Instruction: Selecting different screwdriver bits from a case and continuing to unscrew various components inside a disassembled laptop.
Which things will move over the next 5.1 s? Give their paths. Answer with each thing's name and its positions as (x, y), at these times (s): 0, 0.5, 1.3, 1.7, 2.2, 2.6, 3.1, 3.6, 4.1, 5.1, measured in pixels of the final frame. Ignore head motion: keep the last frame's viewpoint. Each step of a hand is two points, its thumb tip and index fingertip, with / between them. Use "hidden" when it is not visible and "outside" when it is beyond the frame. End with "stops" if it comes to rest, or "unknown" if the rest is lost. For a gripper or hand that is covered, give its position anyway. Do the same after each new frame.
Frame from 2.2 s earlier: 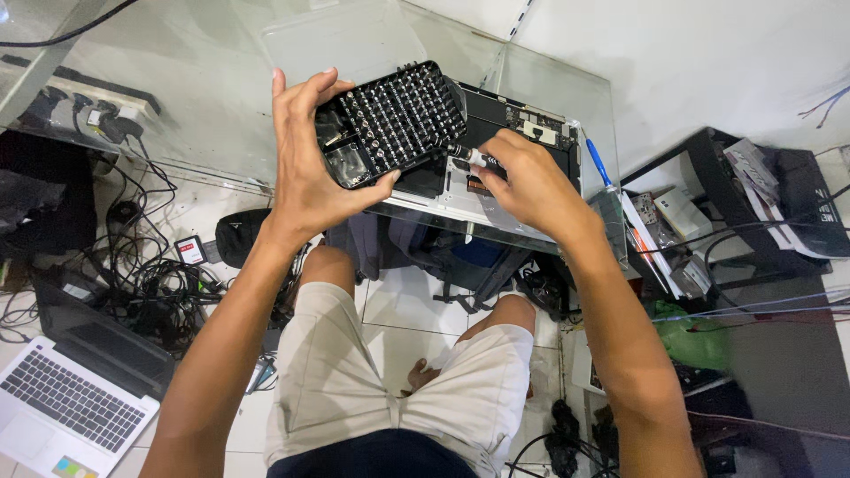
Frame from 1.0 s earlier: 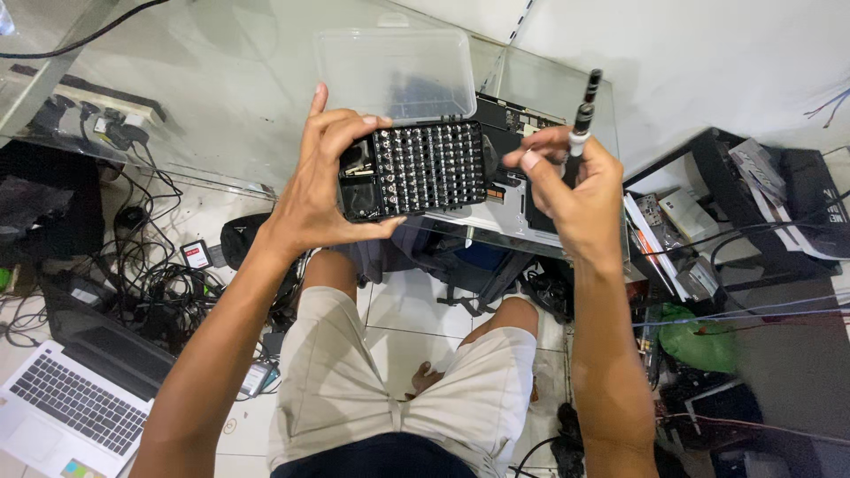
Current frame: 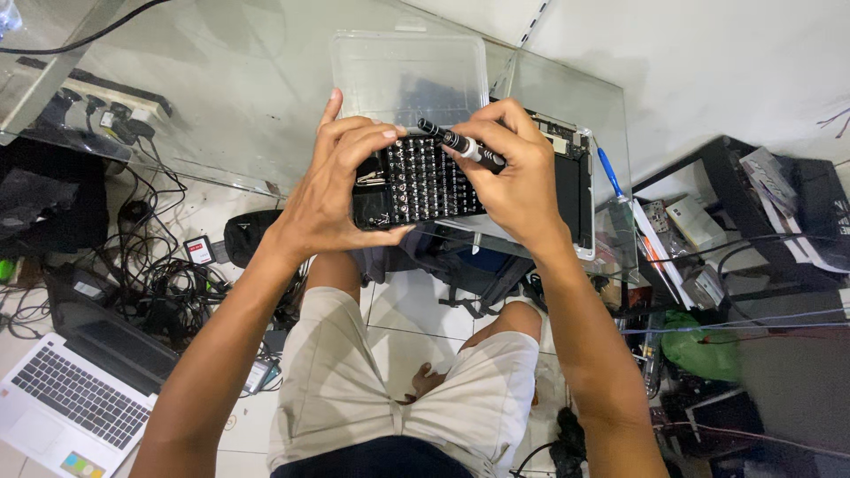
black and silver precision screwdriver: (467, 147) (464, 148) (458, 160) (460, 149) (517, 138) (455, 234) (454, 226) (450, 227) (448, 232) (470, 257)
left hand: (421, 222)/(393, 137) (419, 219)/(393, 137) (421, 221)/(391, 136) (420, 221)/(391, 133) (420, 220)/(391, 133) (420, 227)/(392, 135) (418, 227)/(392, 137) (417, 228)/(393, 141) (414, 240)/(393, 138) (423, 224)/(392, 136)
right hand: (446, 144)/(450, 131) (464, 153)/(448, 130) (452, 141)/(447, 141) (449, 153)/(448, 142) (493, 131)/(482, 132) (471, 230)/(447, 179) (476, 226)/(453, 175) (481, 212)/(453, 170) (479, 227)/(445, 176) (484, 229)/(461, 212)

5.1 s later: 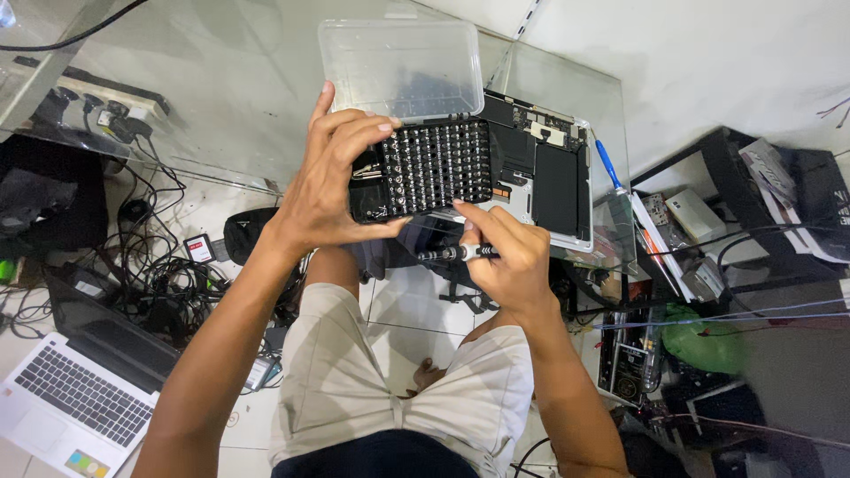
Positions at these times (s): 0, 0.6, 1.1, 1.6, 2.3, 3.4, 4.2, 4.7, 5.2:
black and silver precision screwdriver: (467, 251) (472, 227) (475, 216) (465, 215) (441, 234) (542, 170) (530, 178) (523, 184) (524, 186)
right hand: (481, 222)/(457, 206) (470, 212)/(457, 192) (463, 206)/(454, 188) (456, 205)/(452, 194) (435, 210)/(435, 210) (523, 175)/(518, 169) (520, 178)/(524, 181) (531, 194)/(515, 175) (529, 199)/(519, 179)

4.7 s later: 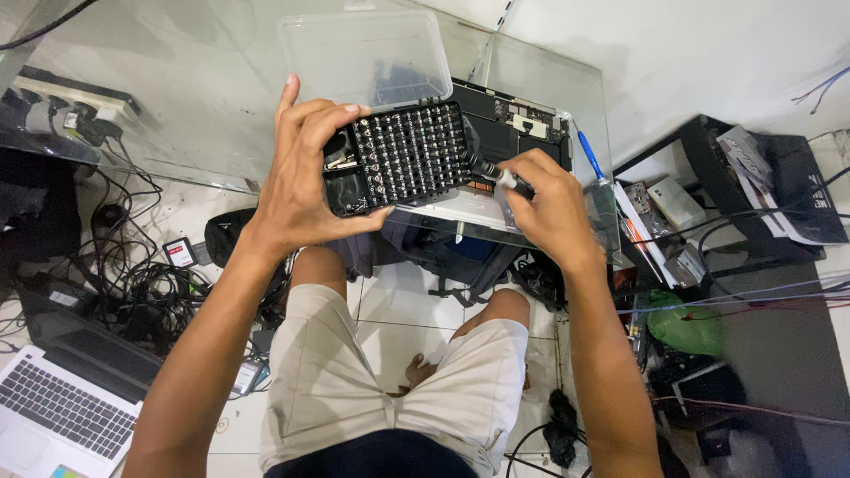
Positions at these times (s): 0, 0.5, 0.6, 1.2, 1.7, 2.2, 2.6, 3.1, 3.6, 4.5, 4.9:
black and silver precision screwdriver: (505, 178) (506, 180) (506, 182) (504, 181) (505, 188) (501, 190) (505, 181) (504, 182) (506, 183) (490, 215) (445, 214)
right hand: (513, 187)/(497, 169) (512, 193)/(501, 172) (509, 191)/(500, 172) (512, 193)/(502, 173) (514, 196)/(505, 177) (513, 198)/(504, 178) (508, 190)/(499, 173) (509, 191)/(499, 172) (513, 193)/(497, 172) (449, 209)/(459, 198) (421, 206)/(424, 196)

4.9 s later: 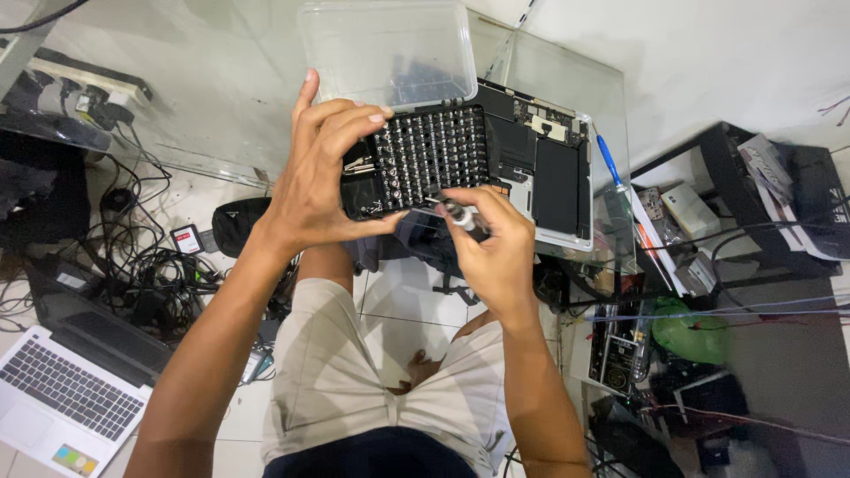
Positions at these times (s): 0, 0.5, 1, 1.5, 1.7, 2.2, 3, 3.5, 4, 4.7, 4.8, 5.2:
black and silver precision screwdriver: (465, 216) (415, 220) (436, 253) (494, 223) (467, 224) (426, 212) (406, 206) (570, 188) (549, 152) (489, 164) stops
left hand: (416, 213)/(378, 121) (402, 224)/(373, 119) (416, 209)/(375, 120) (417, 211)/(380, 123) (416, 210)/(381, 128) (416, 209)/(380, 125) (413, 211)/(379, 121) (414, 204)/(377, 116) (416, 200)/(372, 104) (411, 191)/(363, 98) stops
right hand: (441, 208)/(444, 197) (454, 235)/(432, 196) (429, 214)/(428, 197) (462, 201)/(452, 195) (445, 210)/(436, 195) (433, 196)/(434, 195) (429, 197)/(437, 197) (543, 165)/(547, 176) (515, 173)/(519, 177) (491, 176)/(487, 170) stops

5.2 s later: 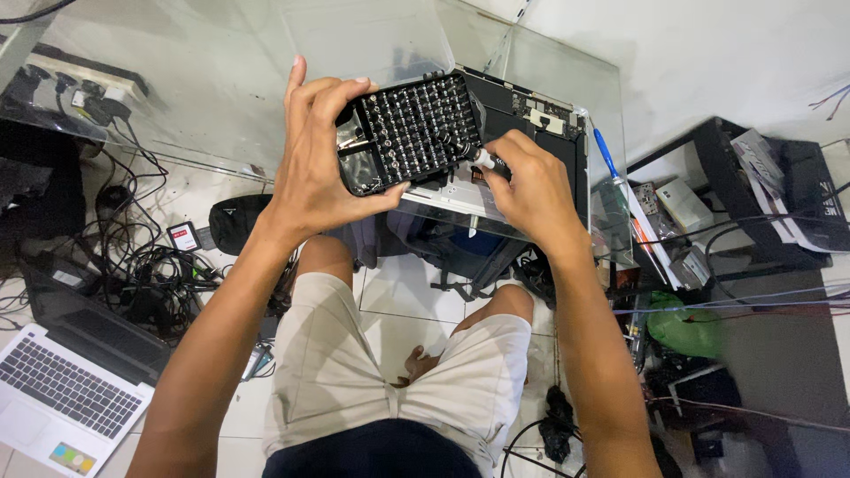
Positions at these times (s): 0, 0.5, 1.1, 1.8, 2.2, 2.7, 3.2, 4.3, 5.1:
black screwdriver bit case with clear lid: (405, 129) (406, 129) (406, 130) (404, 130) (404, 130) (404, 129) (403, 128) (306, 93) (318, 100)
black and silver precision screwdriver: (482, 158) (482, 158) (567, 134) (462, 145) (444, 149) (459, 143) (430, 171) (557, 151) (472, 142)
left hand: (412, 180)/(364, 85) (410, 181)/(365, 86) (410, 184)/(365, 90) (409, 184)/(363, 89) (409, 185)/(362, 90) (408, 184)/(361, 89) (407, 180)/(362, 87) (337, 129)/(241, 76) (372, 149)/(353, 115)
right hand: (487, 169)/(487, 159) (487, 171)/(487, 162) (515, 153)/(518, 148) (439, 150)/(441, 146) (427, 152)/(436, 149) (437, 147)/(443, 140) (432, 180)/(433, 165) (525, 163)/(517, 159) (430, 154)/(413, 151)

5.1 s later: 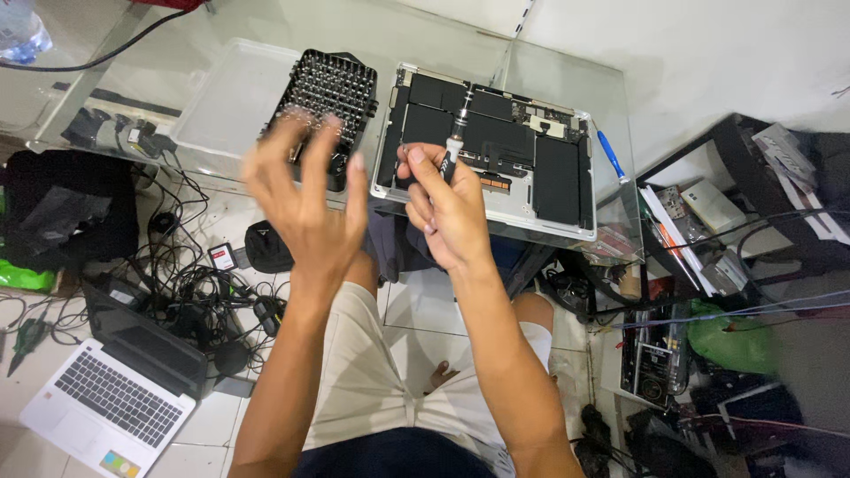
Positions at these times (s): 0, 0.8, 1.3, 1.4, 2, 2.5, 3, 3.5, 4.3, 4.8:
black and silver precision screwdriver: (454, 143) (514, 206) (519, 207) (517, 206) (517, 209) (539, 195) (552, 136) (541, 133) (518, 125) (519, 122)
left hand: (353, 150)/(334, 121) (504, 153)/(506, 147) (503, 152)/(504, 149) (501, 151)/(501, 148) (493, 150)/(493, 149) (486, 152)/(486, 149) (453, 169)/(482, 167) stops
right hand: (414, 156)/(401, 155) (520, 224)/(496, 209) (530, 219)/(510, 211) (531, 218)/(511, 209) (527, 222)/(511, 209) (562, 220)/(579, 197) (555, 125)/(575, 118) (543, 121)/(557, 113) (515, 121)/(530, 105) (513, 120)/(537, 102)

